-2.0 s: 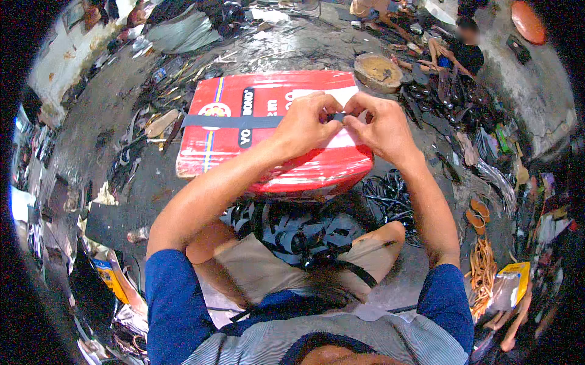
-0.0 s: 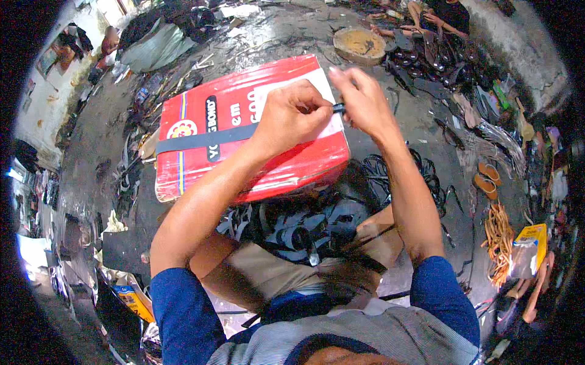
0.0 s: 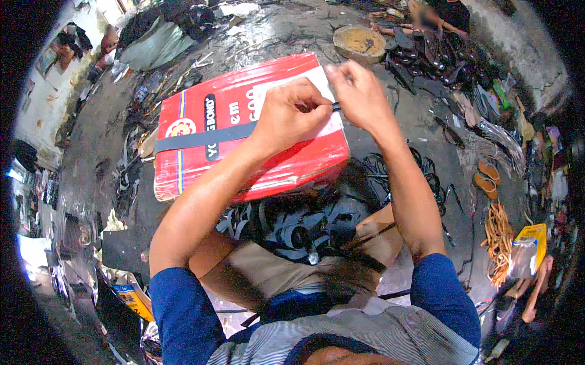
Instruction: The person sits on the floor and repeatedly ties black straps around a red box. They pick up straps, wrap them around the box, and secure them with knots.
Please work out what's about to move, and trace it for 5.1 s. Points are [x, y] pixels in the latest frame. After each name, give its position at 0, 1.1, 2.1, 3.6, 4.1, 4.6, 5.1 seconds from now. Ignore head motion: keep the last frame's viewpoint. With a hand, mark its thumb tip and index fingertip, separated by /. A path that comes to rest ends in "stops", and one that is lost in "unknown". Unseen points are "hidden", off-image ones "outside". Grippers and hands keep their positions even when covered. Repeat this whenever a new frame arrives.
black strap: [247, 131] [336, 147] hidden hidden hidden hidden hidden
black strap: hidden hidden hidden [251, 136] [226, 127] [231, 129] [233, 127]
left hand: [323, 105]/[320, 106] [321, 100]/[320, 101] [336, 148]/[349, 125] [158, 191]/[157, 192] [297, 112]/[291, 90] [301, 116]/[299, 110] [304, 114]/[300, 110]
right hand: [331, 68]/[337, 81] [347, 175]/[352, 173] [314, 240]/[318, 232] [370, 91]/[372, 92] [304, 105]/[309, 90] [319, 114]/[320, 102] [324, 109]/[324, 100]

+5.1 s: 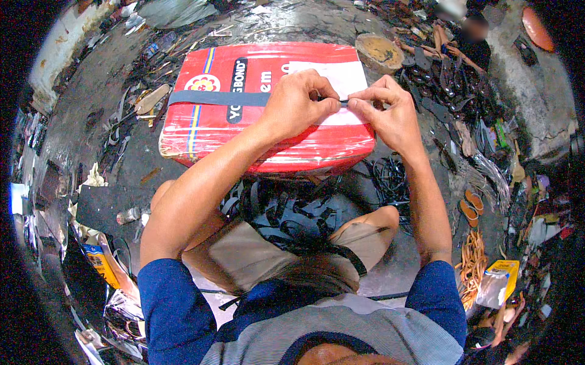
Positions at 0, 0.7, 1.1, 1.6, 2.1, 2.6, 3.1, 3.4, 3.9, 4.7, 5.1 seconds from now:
black strap: [259, 99] [264, 101] [271, 101] [266, 103] [353, 120] [350, 142] [386, 145] hidden hidden hidden hidden
black strap: hidden hidden hidden hidden hidden hidden hidden hidden hidden [264, 136] [257, 96]
left hand: [335, 105]/[330, 101] [349, 98]/[346, 96] [361, 97]/[356, 99] [356, 97]/[353, 97] [353, 94]/[352, 93] [353, 93]/[355, 94] [349, 102]/[367, 89] [359, 101]/[371, 86] [320, 231]/[321, 210] [171, 126]/[163, 135] [241, 62]/[243, 20]
right hand: [354, 106]/[356, 98] [357, 94]/[363, 102] [379, 93]/[374, 106] [357, 91]/[357, 96] [336, 160]/[338, 164] [343, 176]/[346, 178] [411, 182]/[413, 183] [383, 182]/[389, 181] [306, 232]/[306, 226] [357, 154]/[355, 156] [338, 92]/[344, 83]

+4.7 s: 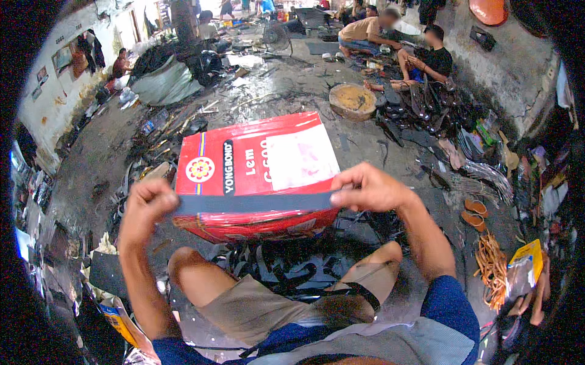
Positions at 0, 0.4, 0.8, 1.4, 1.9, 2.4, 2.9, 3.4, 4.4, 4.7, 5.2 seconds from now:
black strap: [254, 203] [245, 171] [243, 172] [243, 174] [242, 175] [242, 173] [258, 174] [253, 175] [330, 193] [342, 180] hidden
left hand: [181, 201]/[175, 208] [228, 144]/[223, 108] [309, 166]/[305, 154] [307, 170]/[303, 166] [302, 168]/[299, 166] [312, 161]/[309, 161] [324, 158]/[323, 158] [322, 157]/[322, 156] [320, 160]/[328, 154] [310, 164]/[322, 155] [329, 167]/[336, 148]
right hand: [332, 202]/[333, 204] [309, 155]/[313, 146] [315, 160]/[318, 149] [319, 170]/[320, 162] [313, 165]/[316, 160] [316, 157]/[330, 158] [340, 145]/[341, 156] [330, 149]/[331, 155] [351, 227]/[354, 227] [372, 220]/[375, 219] [355, 239]/[361, 228]

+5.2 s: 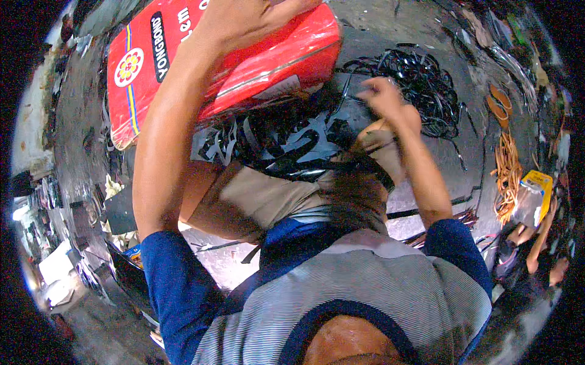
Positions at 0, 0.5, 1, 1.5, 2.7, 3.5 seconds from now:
black strap: hidden hidden [213, 44] [161, 61] [185, 47] [194, 38]
left hand: outside [300, 159]/[286, 105] [120, 147]/[119, 143] [224, 1]/outside [277, 3]/[273, 1] outside
right hand: [364, 97]/[370, 84] [300, 149]/[300, 146] [327, 0]/outside outside outside outside

